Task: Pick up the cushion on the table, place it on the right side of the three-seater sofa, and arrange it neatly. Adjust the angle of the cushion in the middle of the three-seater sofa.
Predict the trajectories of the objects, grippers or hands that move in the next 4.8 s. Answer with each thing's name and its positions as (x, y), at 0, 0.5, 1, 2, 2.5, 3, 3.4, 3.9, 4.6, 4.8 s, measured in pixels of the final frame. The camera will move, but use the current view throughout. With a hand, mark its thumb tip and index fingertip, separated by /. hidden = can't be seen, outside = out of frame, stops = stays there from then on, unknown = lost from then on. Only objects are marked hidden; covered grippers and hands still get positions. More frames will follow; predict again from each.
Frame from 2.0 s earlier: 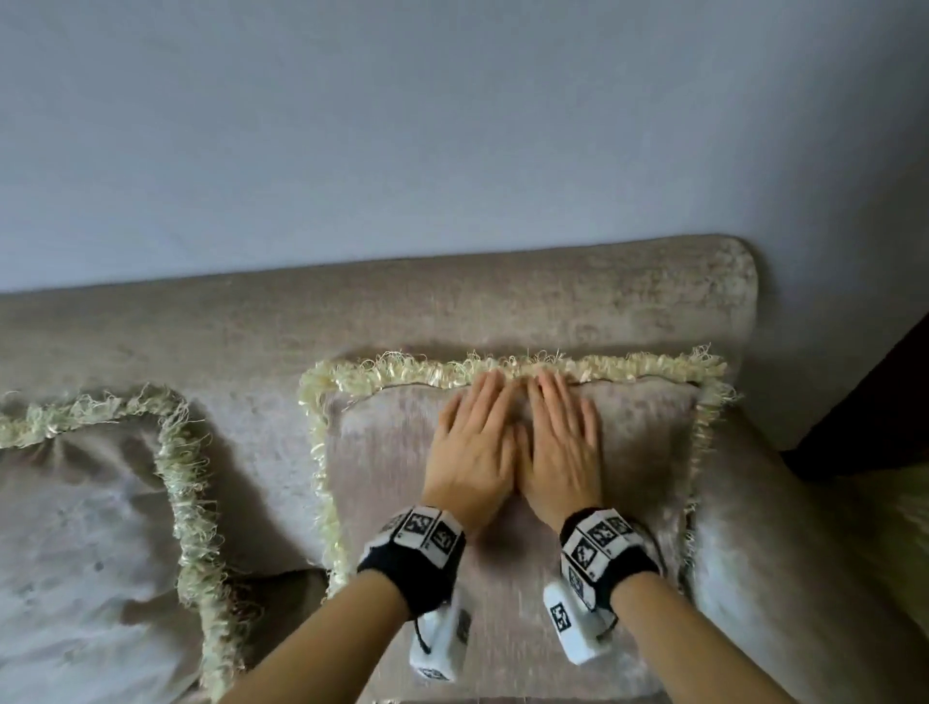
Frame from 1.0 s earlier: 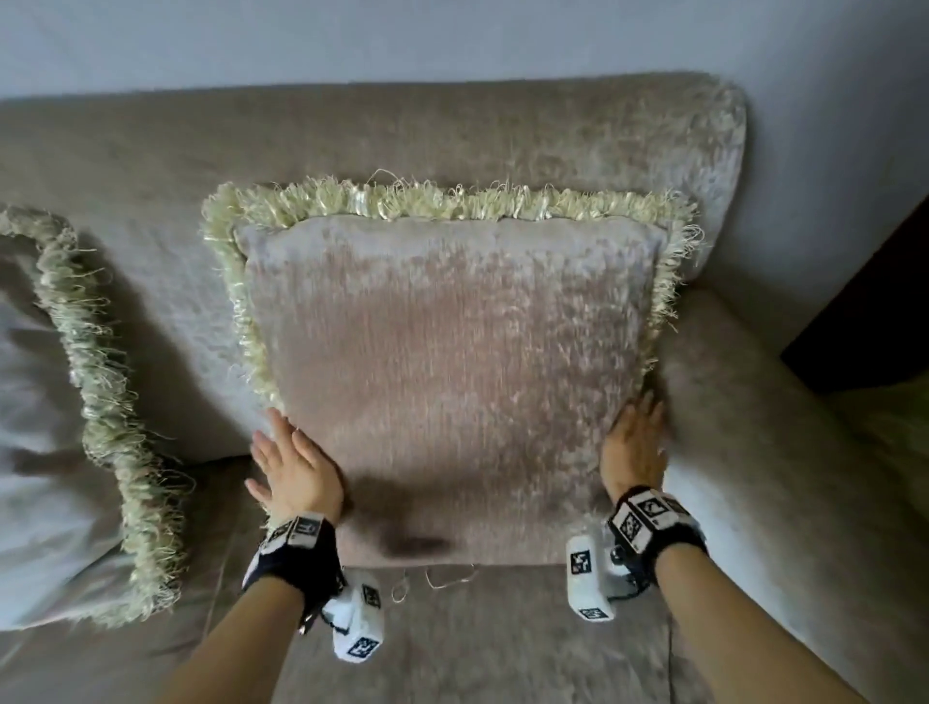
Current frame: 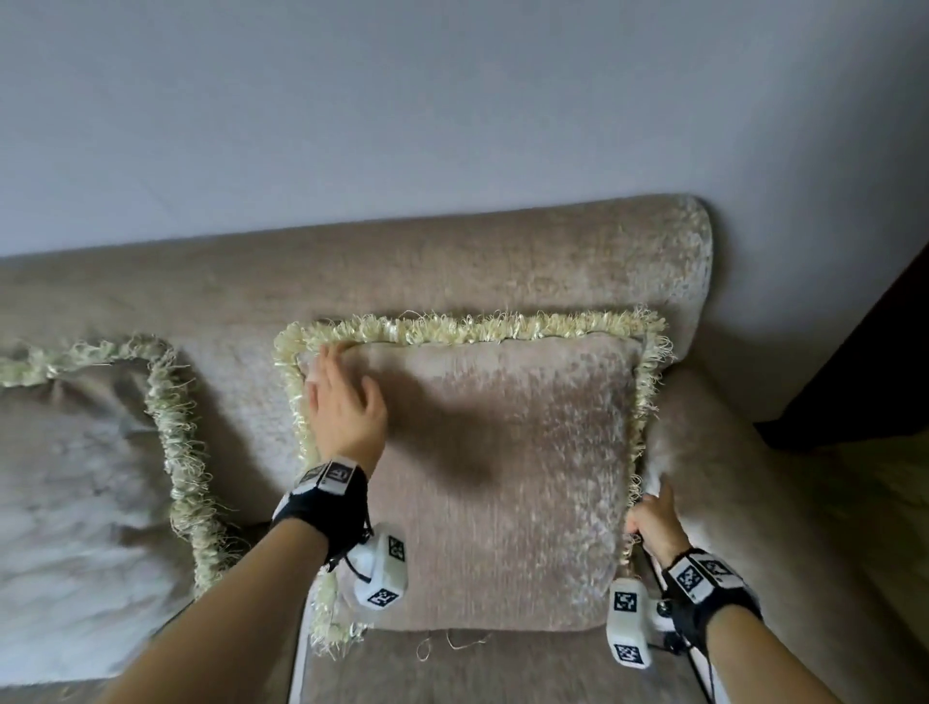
pink fringed velvet cushion: (476, 476) (480, 472) (478, 422) (494, 455) stops
beige fringed velvet cushion: (73, 515) (73, 515) (73, 515) (73, 515) (73, 515) (73, 515) (73, 515) (73, 515) (23, 450) (36, 462)
left hand: (364, 377)/(346, 347) (387, 350)/(377, 358) (273, 357)/(278, 363) (235, 344)/(234, 369) outside outside outside outside outside outside
right hand: (632, 529)/(661, 474) (609, 519)/(598, 475) (605, 366)/(591, 325) (546, 325)/(562, 311) outside/(48, 76) outside outside/(70, 389) (99, 485)/(157, 459) outside outside

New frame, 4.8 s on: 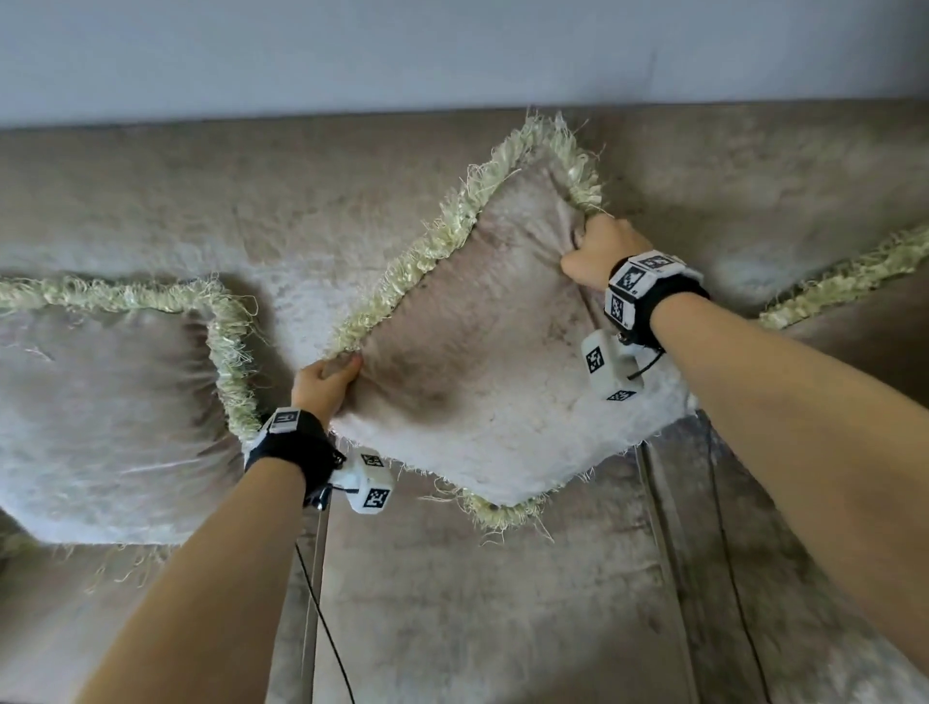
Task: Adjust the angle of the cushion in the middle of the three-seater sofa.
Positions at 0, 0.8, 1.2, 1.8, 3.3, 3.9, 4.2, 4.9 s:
beige fringed velvet cushion: (501, 341) (490, 368) (490, 368) (490, 368) (490, 368) (490, 368) (490, 368) hidden
fringed velvet cushion with loose threads: (109, 418) (109, 418) (109, 418) (109, 418) outside outside outside outside
left hand: (364, 362)/(351, 374) (260, 285)/(226, 284) outside outside outside outside outside outside
right hand: (576, 264)/(583, 260) (540, 215)/(631, 166) (358, 155)/(431, 14) outside/(34, 211) (49, 314)/(25, 317) (82, 287)/(91, 299) (78, 280)/(129, 250) outside

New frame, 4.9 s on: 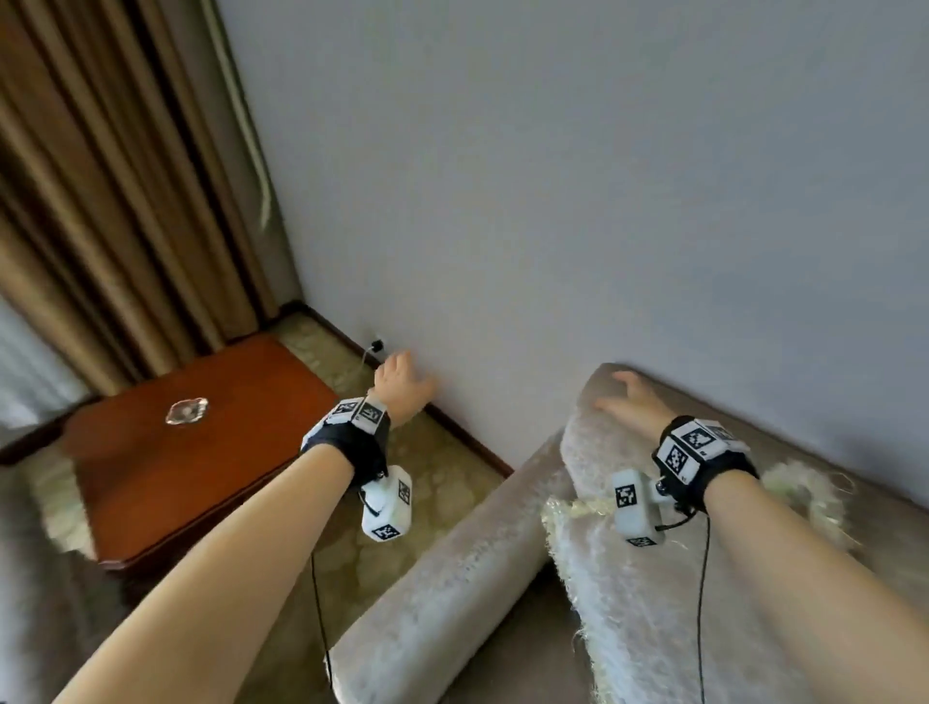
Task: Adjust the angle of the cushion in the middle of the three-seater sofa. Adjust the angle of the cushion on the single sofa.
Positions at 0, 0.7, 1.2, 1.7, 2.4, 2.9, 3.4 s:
left hand: (434, 374)/(407, 350) outside outside outside outside outside outside
right hand: (590, 405)/(611, 383) outside outside outside outside outside outside

